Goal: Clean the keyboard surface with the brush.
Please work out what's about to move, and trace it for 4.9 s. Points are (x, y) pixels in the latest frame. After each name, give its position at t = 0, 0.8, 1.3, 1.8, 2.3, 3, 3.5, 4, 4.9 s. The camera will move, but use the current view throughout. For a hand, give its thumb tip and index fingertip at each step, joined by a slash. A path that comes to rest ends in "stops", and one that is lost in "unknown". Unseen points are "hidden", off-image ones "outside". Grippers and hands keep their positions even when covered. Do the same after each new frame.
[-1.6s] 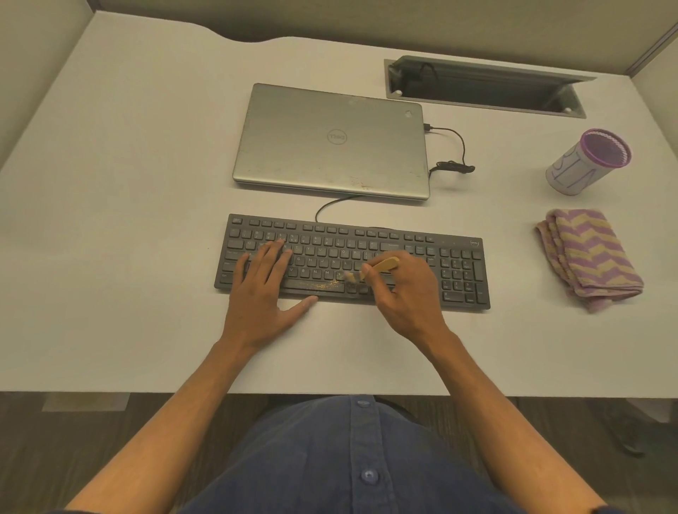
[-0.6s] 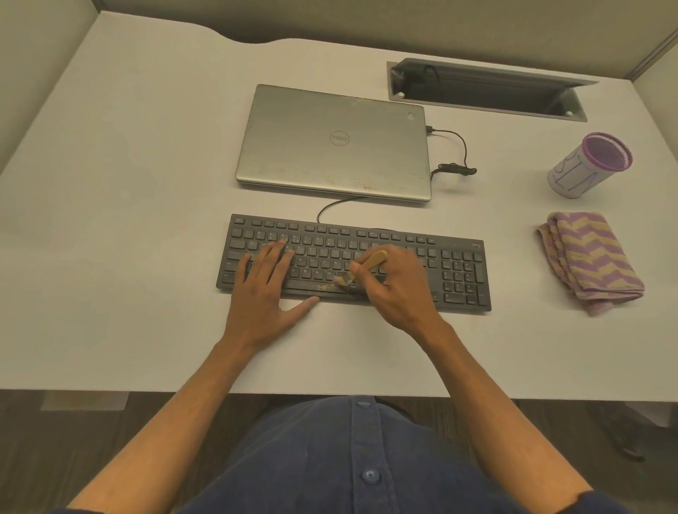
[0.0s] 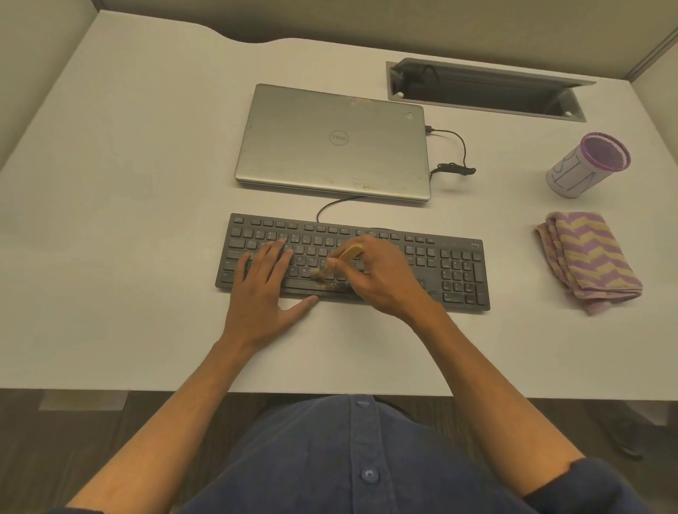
small wooden-handled brush: (338, 261) (361, 248) (330, 260) (336, 269) (359, 267) (356, 273) (368, 270) (329, 273) (381, 298)
left hand: (313, 293)/(286, 248) (313, 293)/(286, 248) (292, 292)/(271, 250) (277, 292)/(257, 251) (277, 291)/(257, 252) (276, 291)/(258, 251) (276, 291)/(257, 251) (277, 292)/(257, 249) (264, 288)/(252, 247)
right hand: (330, 259)/(328, 268) (351, 245)/(349, 261) (322, 253)/(319, 266) (332, 259)/(333, 280) (356, 255)/(358, 282) (352, 263)/(350, 279) (365, 260)/(361, 279) (317, 264)/(313, 280) (379, 291)/(374, 296)

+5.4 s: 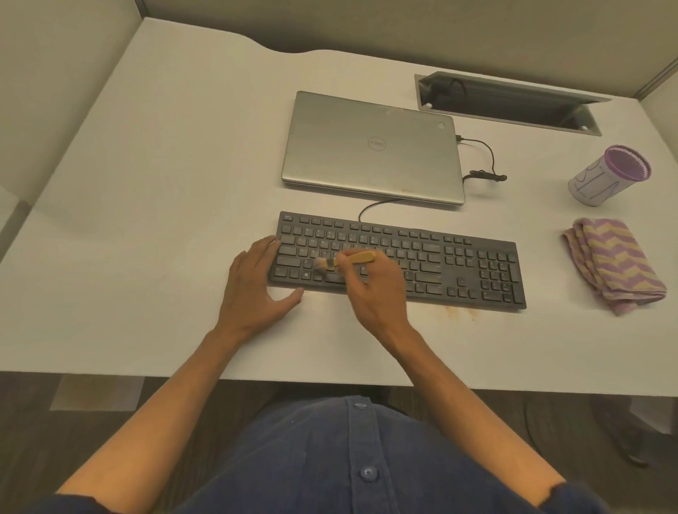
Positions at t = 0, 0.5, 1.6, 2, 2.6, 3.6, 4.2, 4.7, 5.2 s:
small wooden-handled brush: (345, 260) (335, 263) (331, 271) (431, 273) (442, 290) (487, 276) (483, 289) (522, 281) (526, 292)
left hand: (301, 288)/(280, 241) (293, 287)/(279, 241) (292, 290)/(280, 244) (318, 294)/(306, 254) (373, 292)/(359, 255) stops
right hand: (341, 255)/(334, 267) (329, 257)/(323, 268) (329, 264)/(323, 276) (424, 268)/(417, 272) (436, 287)/(434, 296) (483, 269)/(467, 277) (481, 284)/(468, 293) (519, 274)/(507, 278) (524, 282)/(511, 289)

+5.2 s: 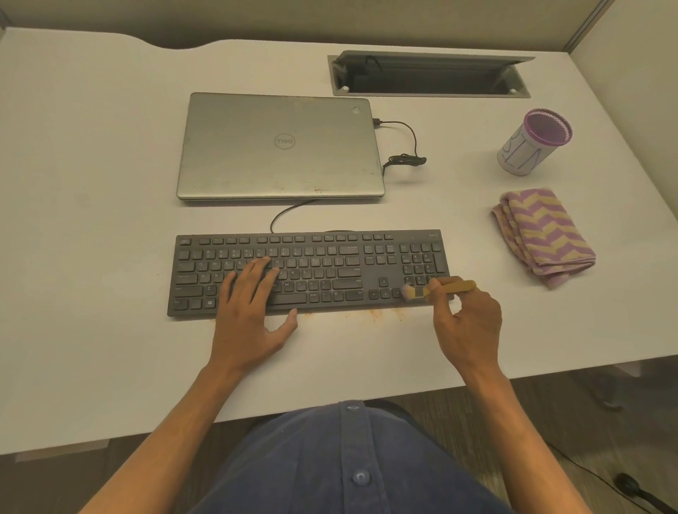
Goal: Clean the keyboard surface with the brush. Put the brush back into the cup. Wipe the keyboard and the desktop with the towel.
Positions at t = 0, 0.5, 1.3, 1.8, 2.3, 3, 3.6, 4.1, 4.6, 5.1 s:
small wooden-handled brush: (439, 289) (438, 262) (445, 257) (454, 252) (482, 185) (464, 165) stops
purple and yellow zigzag towel: (543, 236) (543, 236) (543, 236) (543, 236) (543, 236) (543, 236) (545, 234) (541, 230) (434, 256) (419, 260)
left hand: (292, 308)/(273, 268) (293, 309)/(274, 269) (399, 249)/(418, 243) (415, 223)/(422, 223) (416, 235)/(398, 208) (404, 234)/(393, 224) (386, 240)/(374, 225) (350, 256)/(339, 239) (302, 258)/(292, 239) (227, 270)/(176, 246)
right hand: (435, 280)/(426, 286) (433, 257)/(428, 257) (448, 256)/(446, 248) (473, 251)/(468, 253) (498, 188)/(498, 191) (477, 173)/(478, 180) (507, 211)/(533, 192) (536, 202)/(537, 180) (394, 240)/(429, 219) (400, 260)/(427, 217)

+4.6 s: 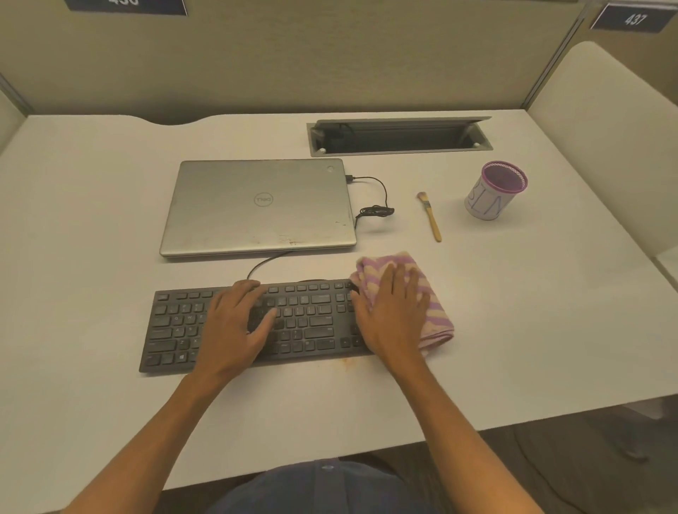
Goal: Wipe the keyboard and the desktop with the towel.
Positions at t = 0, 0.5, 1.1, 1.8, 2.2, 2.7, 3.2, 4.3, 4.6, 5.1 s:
purple and yellow zigzag towel: (404, 302) (390, 307) (383, 307) (191, 320) (161, 326) (238, 317) (388, 315) (353, 306) (275, 311) (162, 323)
left hand: (271, 310)/(263, 292) (197, 324)/(153, 302) (183, 373)/(158, 298) (170, 362)/(159, 306) (153, 353)/(146, 310) (169, 376)/(151, 298) (187, 372)/(153, 299) (187, 371)/(159, 296) (174, 371)/(153, 295) (152, 357)/(152, 307)
right hand: (360, 288)/(396, 266) (368, 307)/(394, 264) (364, 293)/(365, 264) (155, 309)/(179, 277) (125, 332)/(153, 293) (218, 329)/(222, 289) (371, 307)/(381, 275) (327, 296)/(338, 268) (241, 307)/(253, 272) (128, 329)/(144, 288)

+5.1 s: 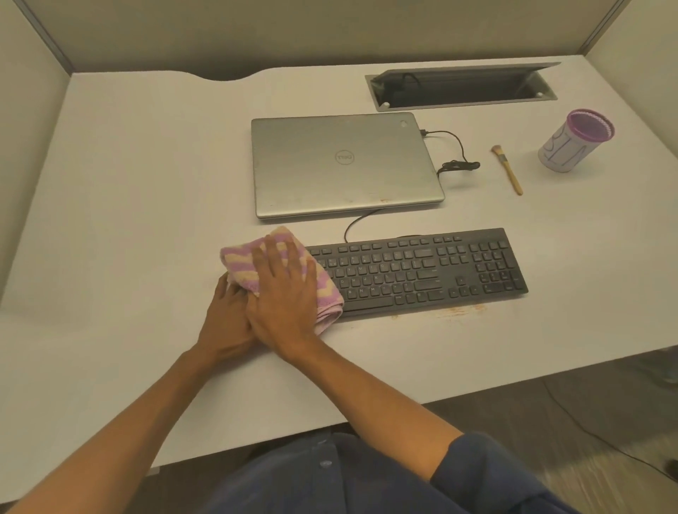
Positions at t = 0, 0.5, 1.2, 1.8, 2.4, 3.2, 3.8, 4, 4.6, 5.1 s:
purple and yellow zigzag towel: (283, 281) (294, 276) (489, 261) (501, 260) (386, 266) (478, 252) (584, 286) (577, 272) (528, 256) (431, 307)
black wired keyboard: (391, 274) (391, 274) (391, 274) (391, 274) (391, 274) (391, 274) (392, 275) (392, 274) (411, 230) (417, 228)
left hand: (278, 313)/(266, 267) (290, 315)/(272, 270) (302, 322)/(269, 255) (309, 322)/(268, 254) (308, 323)/(271, 255) (379, 309)/(346, 243) (427, 313)/(408, 229) (430, 311)/(406, 238) (447, 271)/(403, 189) (456, 279)/(417, 188)
right hand: (252, 288)/(259, 249) (276, 286)/(279, 245) (477, 256)/(479, 225) (483, 241)/(487, 219) (358, 260)/(364, 227) (473, 232)/(463, 226) (562, 268)/(567, 243) (554, 257)/(548, 230) (486, 236)/(478, 226) (415, 313)/(397, 289)

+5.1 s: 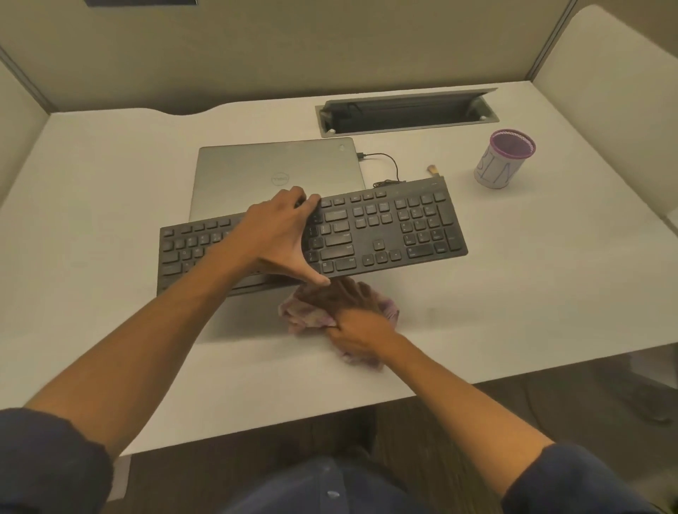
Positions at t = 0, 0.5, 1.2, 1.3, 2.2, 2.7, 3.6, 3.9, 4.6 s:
purple and yellow zigzag towel: (339, 318) (498, 326) (275, 345) (277, 347) (290, 361) (292, 358) (341, 338) (305, 402) (316, 407)
black wired keyboard: (311, 241) (308, 250) (304, 250) (304, 251) (299, 255) (302, 261) (303, 276) (305, 275) (303, 287)
left hand: (332, 287)/(315, 203) (327, 299)/(318, 212) (325, 300)/(307, 216) unknown
right hand: (320, 323)/(308, 301) (470, 307)/(492, 287) (252, 334)/(245, 312) unknown

